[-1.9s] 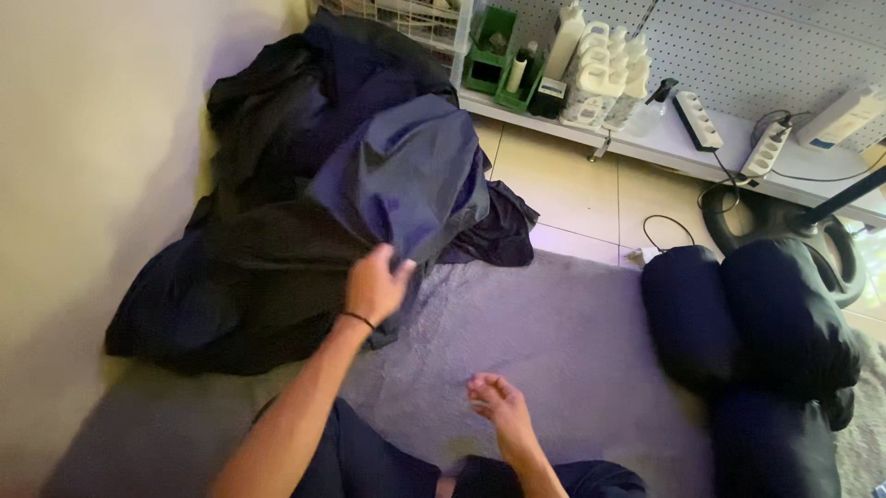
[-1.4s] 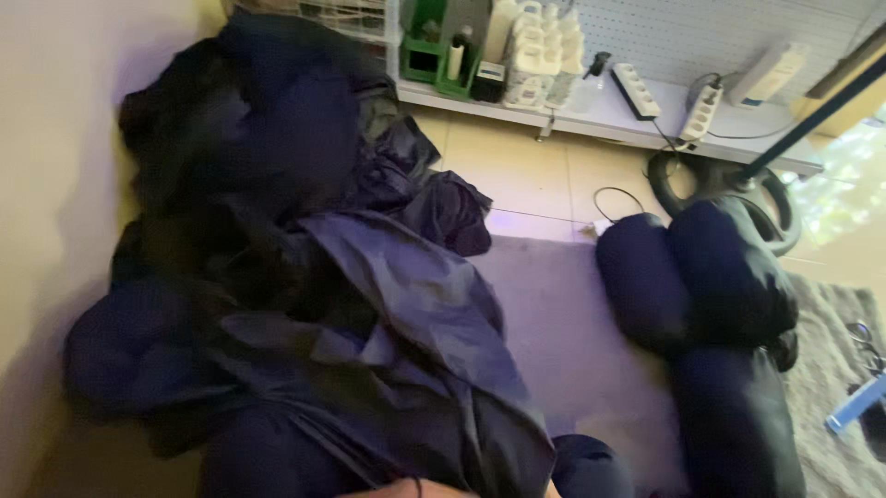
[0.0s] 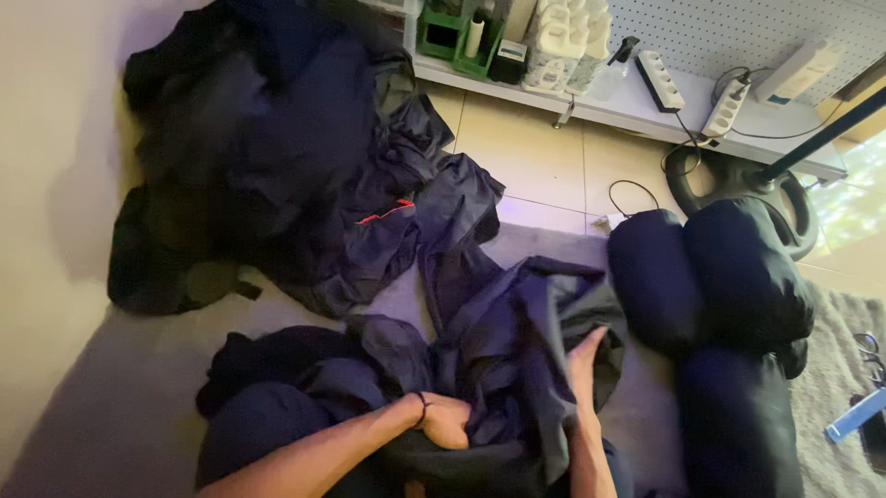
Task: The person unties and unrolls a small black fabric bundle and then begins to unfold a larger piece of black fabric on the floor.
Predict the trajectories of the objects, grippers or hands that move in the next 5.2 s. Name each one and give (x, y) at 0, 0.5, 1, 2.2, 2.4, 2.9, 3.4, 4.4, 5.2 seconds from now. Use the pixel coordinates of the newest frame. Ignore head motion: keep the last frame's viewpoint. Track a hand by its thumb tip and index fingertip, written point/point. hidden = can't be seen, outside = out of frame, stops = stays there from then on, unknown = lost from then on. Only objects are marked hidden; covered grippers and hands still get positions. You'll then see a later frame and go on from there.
large black fabric cover: (485, 373) (469, 397) (474, 401) (507, 399) (509, 320) (491, 327) (522, 288) (509, 298) (530, 235)
right hand: (602, 332)/(590, 345) (490, 413)/(484, 386) (544, 388)/(534, 381) (579, 357)/(606, 344) (592, 345)/(618, 345) (569, 347)/(615, 347) (594, 341)/(604, 332) (627, 339)/(598, 321) (493, 382)/(488, 375)

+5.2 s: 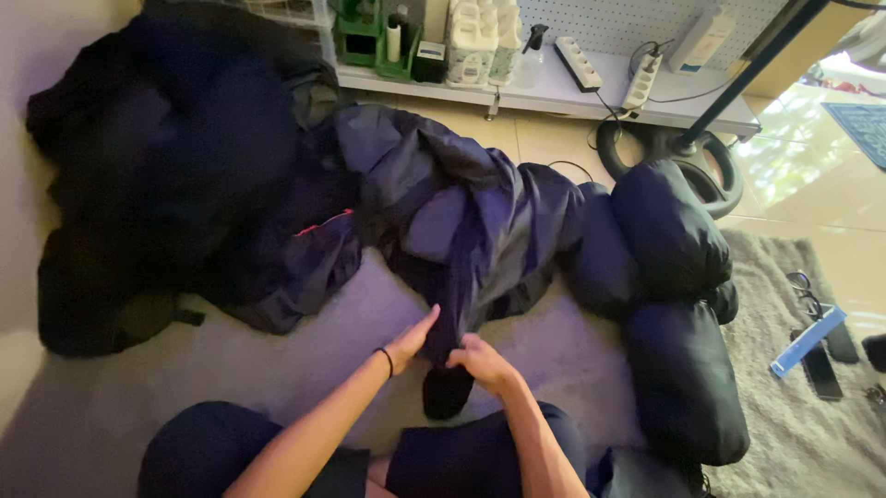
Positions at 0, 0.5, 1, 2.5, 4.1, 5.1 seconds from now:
large black fabric cover: (464, 221) (457, 241) (442, 256) (452, 260) (441, 253) (463, 285)
left hand: (451, 304)/(451, 329) (434, 324)/(439, 327) (412, 344)/(425, 340) (436, 319)/(435, 322) (391, 297)/(384, 248) (419, 360)/(428, 340)
right hand: (446, 369)/(442, 364) (475, 326)/(466, 316) (445, 339)/(461, 363) (492, 329)/(486, 334) (435, 346)/(434, 349) unknown

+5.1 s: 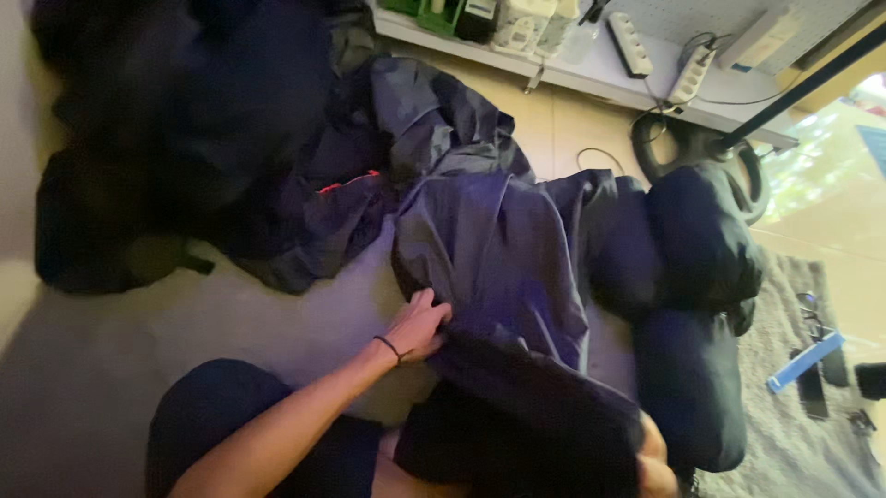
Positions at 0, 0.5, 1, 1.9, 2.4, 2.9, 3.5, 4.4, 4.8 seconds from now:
large black fabric cover: (491, 270) (539, 262) (523, 282) (448, 238) (433, 221) (433, 255) (433, 245) (423, 245) (414, 247)
left hand: (438, 340)/(449, 321) (392, 199)/(383, 194) (378, 14)/(379, 32) (334, 217)/(347, 221) (47, 139)/(55, 125) (286, 242)/(267, 220) (441, 365)/(445, 338) (444, 339)/(450, 334) (404, 294)/(405, 281)

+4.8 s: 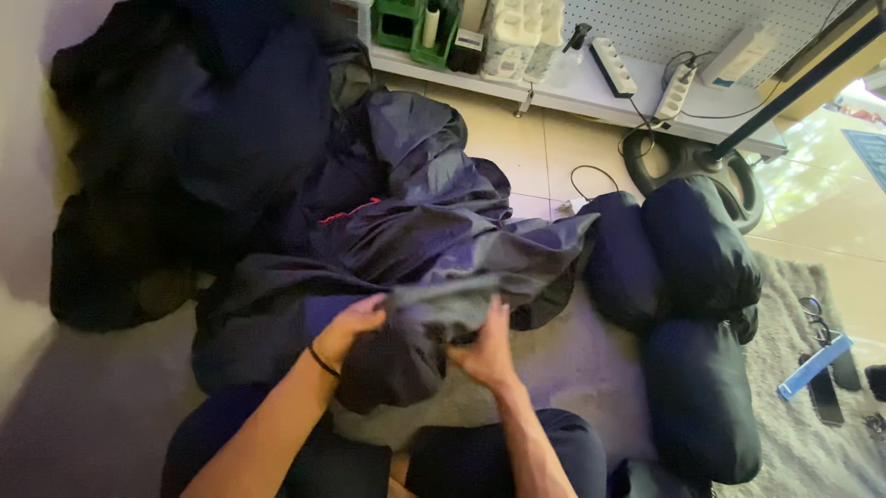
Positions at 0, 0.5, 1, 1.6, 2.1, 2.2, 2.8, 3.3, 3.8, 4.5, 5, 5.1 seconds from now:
left hand: (407, 317)/(408, 304) (309, 236)/(328, 240) (358, 247)/(365, 236) (452, 317)/(422, 327) (452, 317)/(432, 323) (449, 314)/(416, 321) (402, 277)/(378, 279) (448, 322)/(431, 336) (420, 290)/(412, 308) (254, 215)/(264, 229) (426, 296)/(422, 329) (454, 325)/(434, 347)
right hand: (448, 352)/(475, 301) (595, 302)/(584, 292) (534, 318)/(550, 291) (464, 331)/(462, 355) (458, 338)/(456, 347) (457, 339)/(459, 349) (475, 333)/(475, 339) (457, 340)/(456, 350) (467, 336)/(464, 345) (473, 334)/(473, 342) (469, 337)/(468, 344) (464, 361)/(463, 372)

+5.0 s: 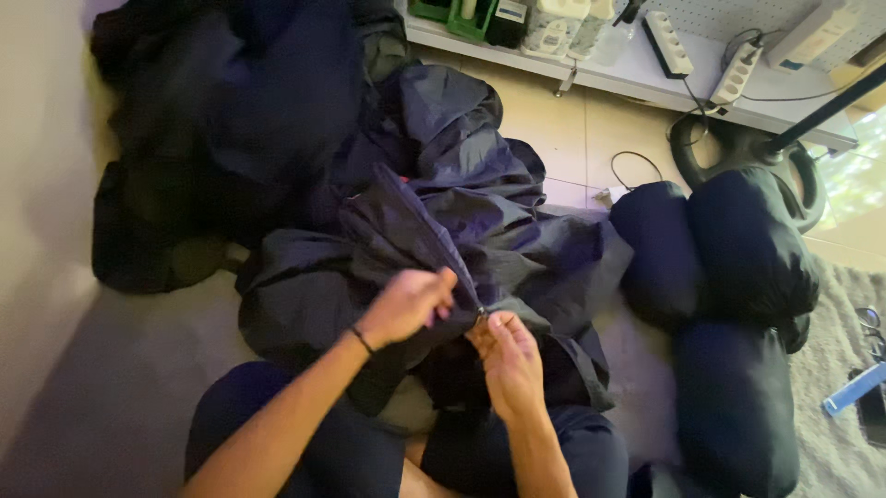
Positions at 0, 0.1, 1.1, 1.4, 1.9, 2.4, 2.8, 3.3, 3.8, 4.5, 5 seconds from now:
large black fabric cover: (443, 256) (442, 256) (452, 271) (452, 273) (453, 261) (452, 258) (456, 256) (456, 258) (453, 262) (457, 265) (451, 259)
left hand: (451, 281)/(445, 315) (479, 313)/(457, 334) (353, 205)/(347, 240) (299, 180)/(307, 214) (504, 379)/(512, 360) (484, 348)/(484, 347) (470, 334)/(470, 324) (509, 376)/(501, 381) (525, 469)/(523, 464) (441, 289)/(437, 273) (456, 297)/(443, 275)
right hand: (494, 326)/(493, 333) (488, 350)/(485, 361) (436, 396)/(448, 418) (456, 418)/(466, 437) (522, 393)/(513, 407) (503, 398)/(503, 417) (516, 392)/(510, 403) (508, 397)/(510, 415) (516, 351)/(506, 361) (415, 407)/(401, 384) (470, 308)/(468, 324)

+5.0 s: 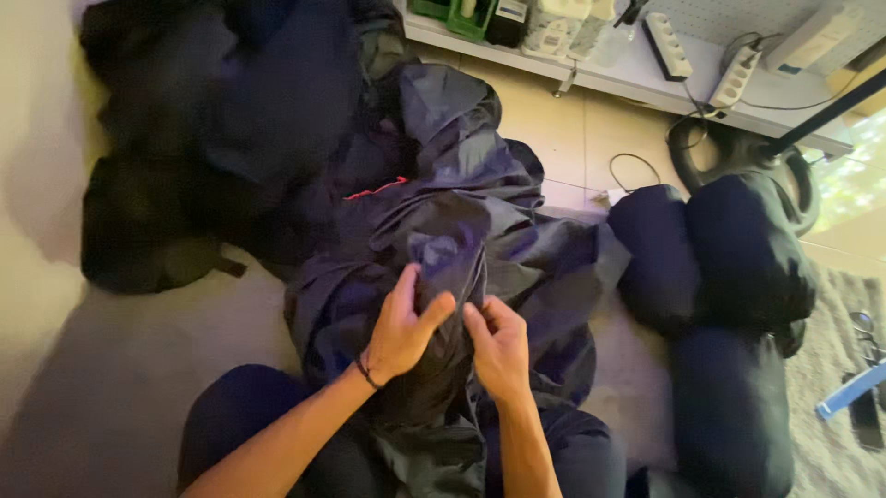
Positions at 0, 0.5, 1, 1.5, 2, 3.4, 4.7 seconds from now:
left hand: (455, 302)/(441, 278) (456, 314)/(464, 312) (458, 309)/(435, 338) (448, 302)/(423, 332) (474, 328)/(444, 344) (450, 304)/(450, 319) (470, 321)/(452, 332)
right hand: (468, 313)/(465, 328) (502, 318)/(497, 327) (507, 321)/(501, 343) (520, 323)/(523, 356) (506, 333)/(498, 361) (475, 355)/(477, 361) (512, 330)/(500, 326)

